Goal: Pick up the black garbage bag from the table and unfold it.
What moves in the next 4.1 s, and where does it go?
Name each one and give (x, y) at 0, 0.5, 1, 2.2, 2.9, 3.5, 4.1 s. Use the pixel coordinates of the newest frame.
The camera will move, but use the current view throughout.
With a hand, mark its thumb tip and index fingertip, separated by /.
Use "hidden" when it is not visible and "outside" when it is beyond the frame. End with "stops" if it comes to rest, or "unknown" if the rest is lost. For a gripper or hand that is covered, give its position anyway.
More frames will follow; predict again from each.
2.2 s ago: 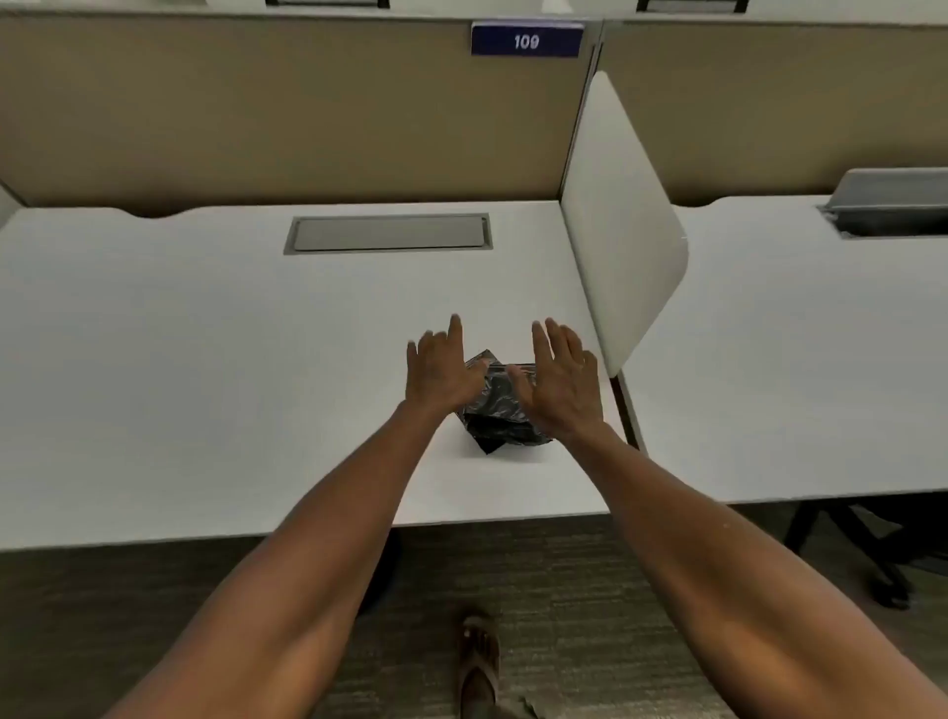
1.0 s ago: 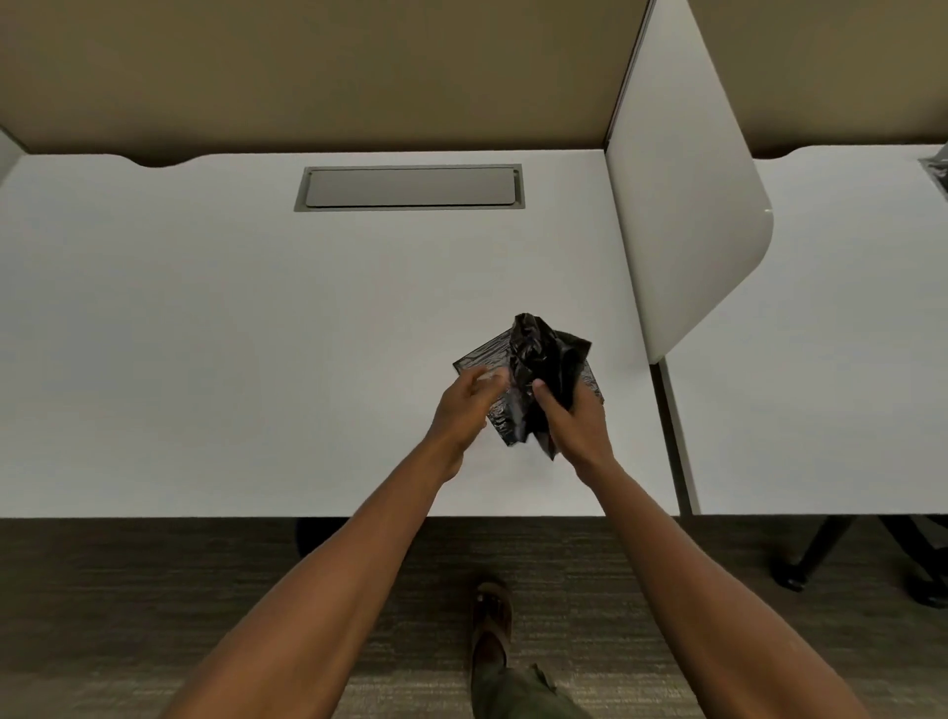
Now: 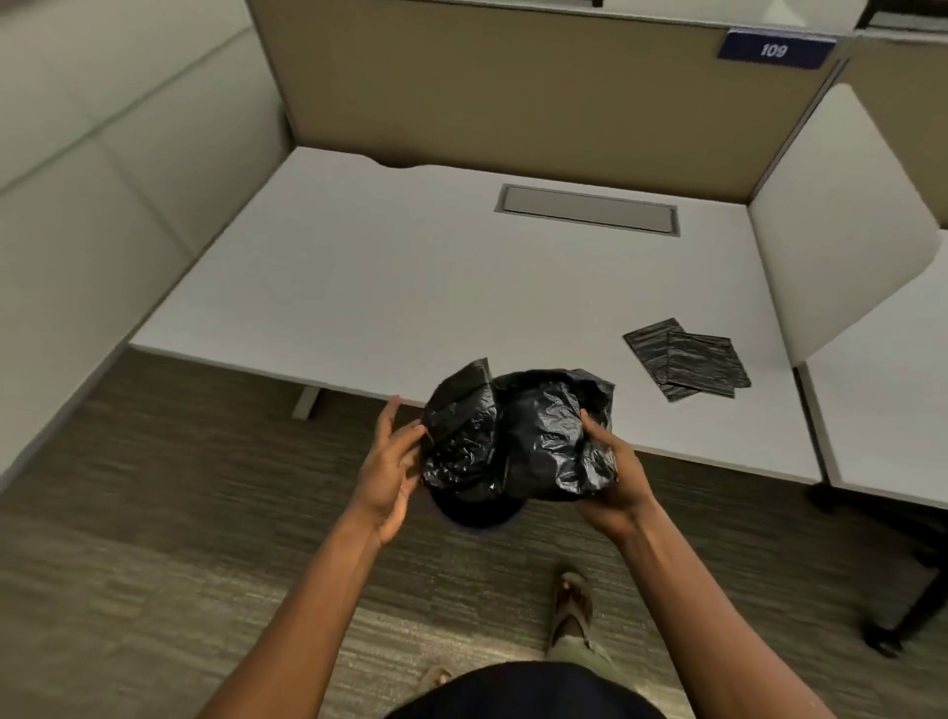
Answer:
black garbage bag: (518, 434) (471, 509) (470, 519) (493, 578) (469, 578) (488, 616) (474, 587)
left hand: (422, 426)/(414, 397) (403, 502)/(427, 487) (301, 517)/(338, 493) (411, 543)/(405, 504) (440, 545)/(429, 525) (448, 572)/(436, 529) (345, 585)/(350, 566)
right hand: (566, 413)/(538, 416) (522, 481)/(500, 457) (609, 475)/(566, 465) (540, 519)/(530, 512) (572, 620)/(565, 604) (504, 556)/(502, 564) (637, 540)/(627, 541)

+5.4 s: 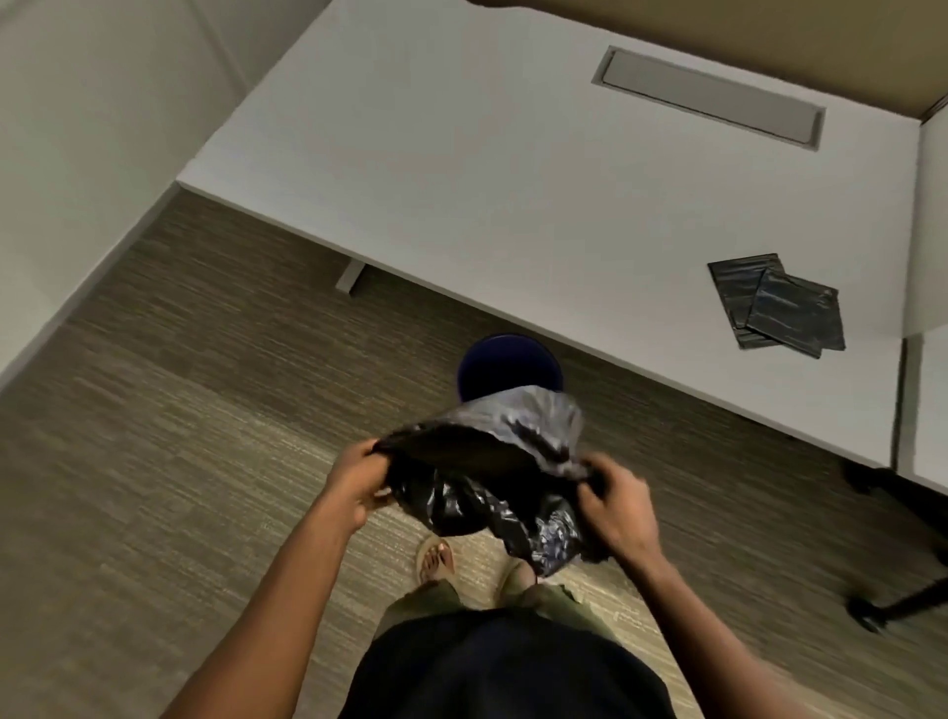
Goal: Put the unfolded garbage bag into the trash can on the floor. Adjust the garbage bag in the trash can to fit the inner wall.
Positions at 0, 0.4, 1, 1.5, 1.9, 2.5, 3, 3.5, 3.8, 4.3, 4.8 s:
black garbage bag: (492, 474) (515, 491) (513, 388) (504, 401) (505, 434) (504, 395) (508, 375) (505, 362) (508, 366) (504, 364) (508, 383)
left hand: (402, 456)/(409, 449) (418, 460)/(439, 469) (441, 344)/(451, 360) (466, 408)/(460, 409) (468, 419)/(452, 409) (449, 356)/(450, 375) (455, 341)/(458, 350) (455, 338)/(453, 348) unknown
right hand: (578, 480)/(563, 460) (603, 476)/(593, 484) (588, 364)/(571, 376) (544, 426)/(548, 417) (539, 427)/(544, 415) (548, 363)/(544, 365) (553, 337)/(554, 354) (549, 328)/(552, 341) (548, 341)/(557, 354) (543, 372)/(536, 366) (551, 426)/(554, 400)

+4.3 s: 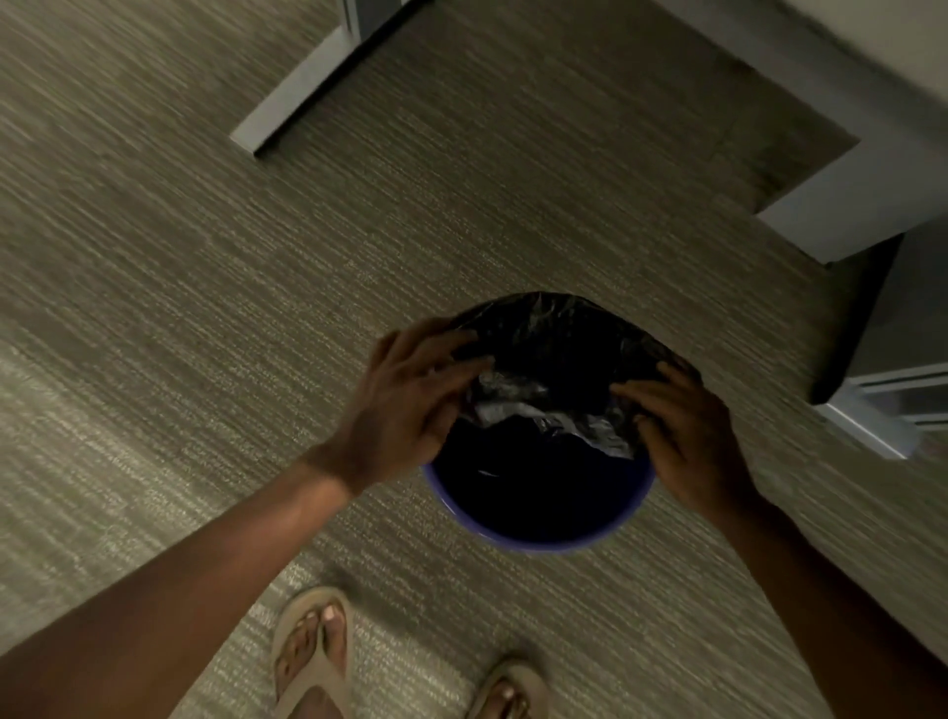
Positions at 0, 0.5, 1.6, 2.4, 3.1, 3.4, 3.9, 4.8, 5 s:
black garbage bag: (551, 374) (542, 418) stops
left hand: (457, 397)/(484, 356) (412, 509)/(419, 486) (452, 572)/(457, 504) (570, 558)/(541, 501) (531, 501)/(501, 498) (536, 439)/(531, 433) (503, 402)/(503, 380) (505, 476)/(488, 470) (518, 455)/(512, 444)
right hand: (644, 415)/(620, 393) (622, 539)/(641, 480) (599, 538)/(597, 523) (573, 444)/(524, 395) (581, 471)/(574, 439) (547, 453)/(568, 460) (527, 506)/(532, 489) (563, 511)/(583, 462) (610, 493)/(646, 445)

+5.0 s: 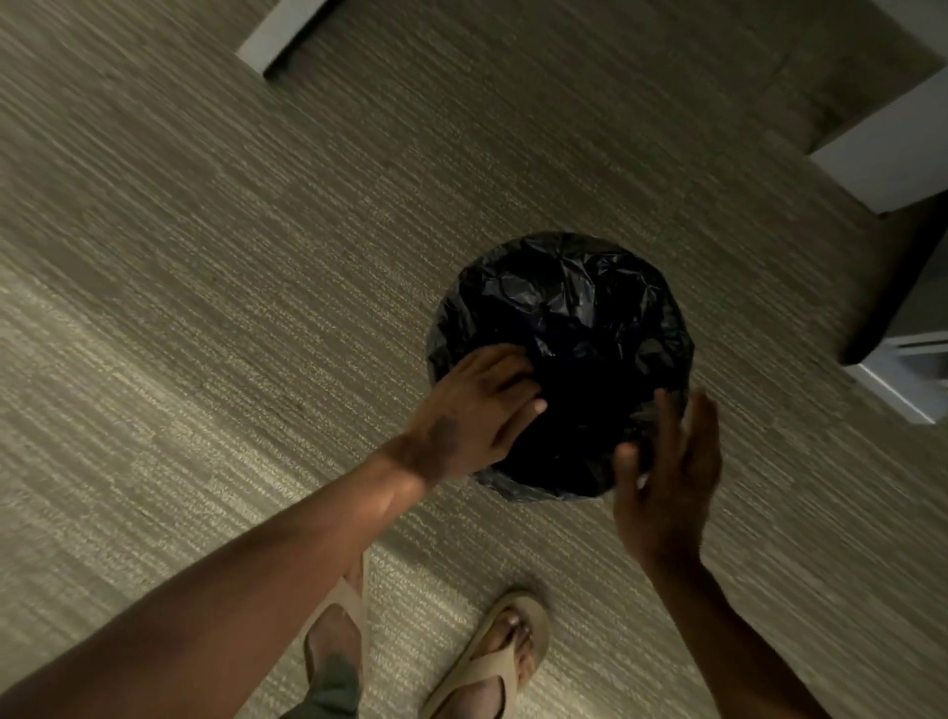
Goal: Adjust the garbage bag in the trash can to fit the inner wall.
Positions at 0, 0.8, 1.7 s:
black garbage bag: (560, 363) (453, 288) (279, 182)
round blue trash can: (560, 368) (456, 296) (280, 188)
left hand: (535, 400)/(529, 389) (329, 322)/(335, 311) (190, 215)/(130, 186)
right hand: (628, 441)/(668, 396) (554, 353)/(558, 329) (399, 223)/(461, 186)

